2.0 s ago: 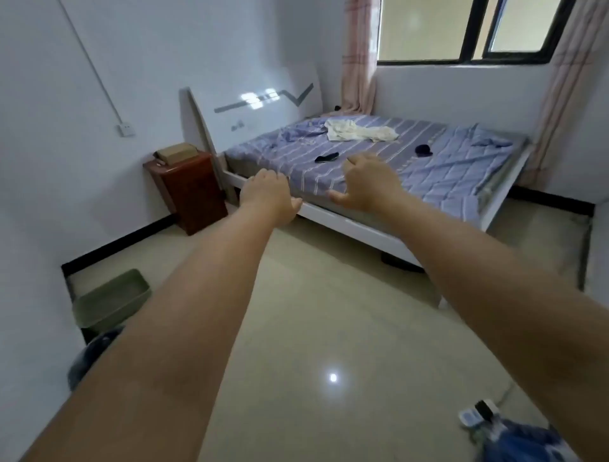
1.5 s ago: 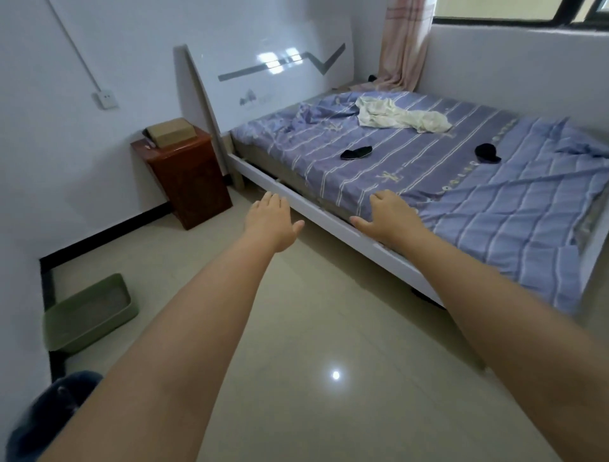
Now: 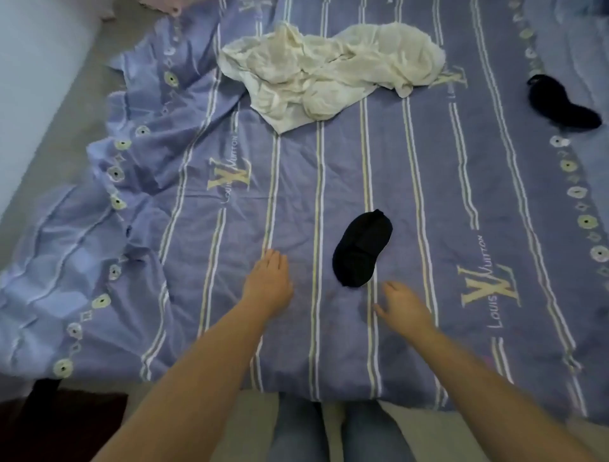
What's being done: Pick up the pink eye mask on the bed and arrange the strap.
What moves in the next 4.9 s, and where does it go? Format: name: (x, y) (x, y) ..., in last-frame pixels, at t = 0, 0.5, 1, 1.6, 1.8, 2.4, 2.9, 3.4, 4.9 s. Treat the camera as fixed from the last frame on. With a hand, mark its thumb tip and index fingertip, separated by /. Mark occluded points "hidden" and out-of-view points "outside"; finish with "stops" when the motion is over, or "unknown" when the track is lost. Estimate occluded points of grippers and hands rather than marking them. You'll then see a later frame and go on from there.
pink eye mask with black back: (362, 248) (359, 244) (352, 275) (365, 280) (359, 284) (370, 196) outside outside outside
left hand: (290, 276)/(281, 247) (307, 282)/(302, 260) (336, 289)/(335, 292) (350, 271)/(346, 274) (341, 275)/(340, 277) (357, 156)/(372, 159) outside outside unknown
right hand: (374, 303)/(380, 286) (352, 282)/(350, 276) (360, 270)/(368, 245) (377, 267)/(371, 252) (402, 254)/(404, 236) (395, 168)/(397, 173) outside outside outside

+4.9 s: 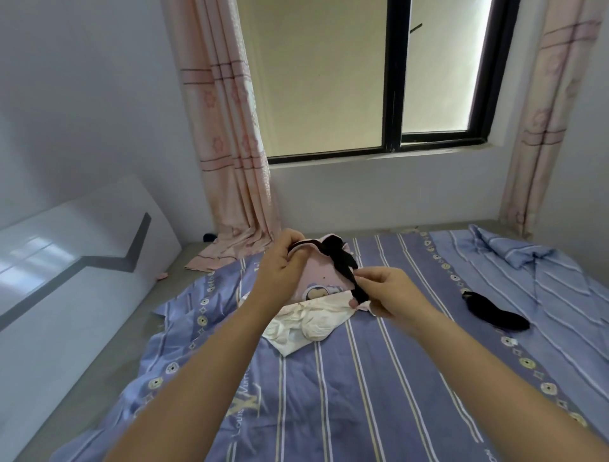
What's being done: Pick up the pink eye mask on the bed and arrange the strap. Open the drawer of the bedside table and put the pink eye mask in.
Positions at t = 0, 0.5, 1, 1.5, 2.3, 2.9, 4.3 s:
pink eye mask with black back: (322, 271) (331, 245) (331, 285) (339, 304) (355, 296) (274, 318) hidden
left hand: (307, 243)/(311, 249) (315, 244)/(320, 245) (313, 247)/(327, 244) (330, 273)/(350, 263) (340, 277)/(343, 268) (242, 304)/(246, 314) unknown
right hand: (350, 279)/(342, 280) (348, 246)/(345, 242) (357, 243)/(362, 267) (364, 281)/(349, 288) (363, 290)/(357, 290) (296, 311)/(289, 305) outside

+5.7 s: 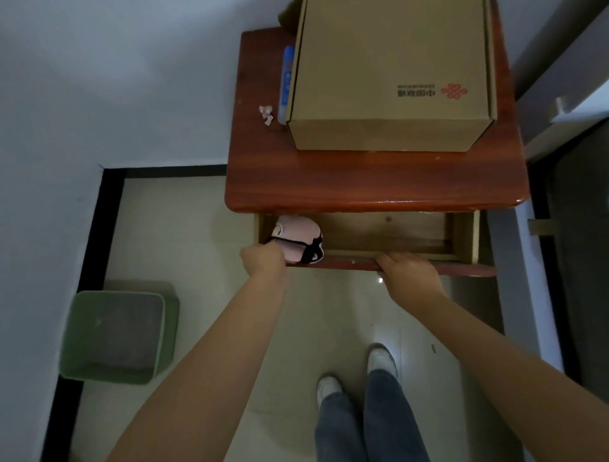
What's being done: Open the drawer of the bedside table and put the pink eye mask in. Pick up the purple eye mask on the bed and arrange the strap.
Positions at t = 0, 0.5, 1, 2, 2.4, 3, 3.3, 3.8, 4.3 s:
left hand: (274, 251)/(271, 246) (295, 241)/(278, 227) (294, 261)/(292, 244) unknown
right hand: (382, 267)/(376, 259) (382, 268)/(374, 259) (386, 286)/(380, 256) unknown

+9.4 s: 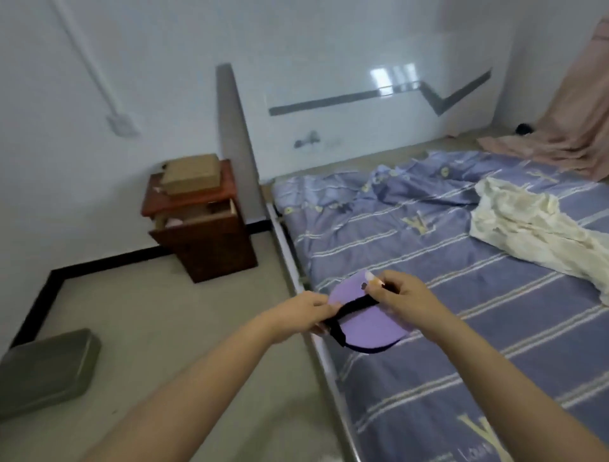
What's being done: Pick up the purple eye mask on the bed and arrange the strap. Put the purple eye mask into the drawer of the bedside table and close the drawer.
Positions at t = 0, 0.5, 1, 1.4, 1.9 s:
purple eye mask with black back: (366, 312) (168, 228) (186, 212) (193, 225) (181, 214)
wooden bedside table drawer: (196, 223) (196, 223) (196, 223) (196, 223) (182, 224)
left hand: (341, 303)/(345, 319) (152, 225)/(158, 224) (169, 213)/(167, 217) (163, 232)/(159, 224) (165, 232)/(158, 211)
right hand: (361, 281)/(380, 299) (169, 217)/(172, 216) (196, 210)/(196, 212) (201, 217)/(204, 221) (190, 226)/(185, 204)

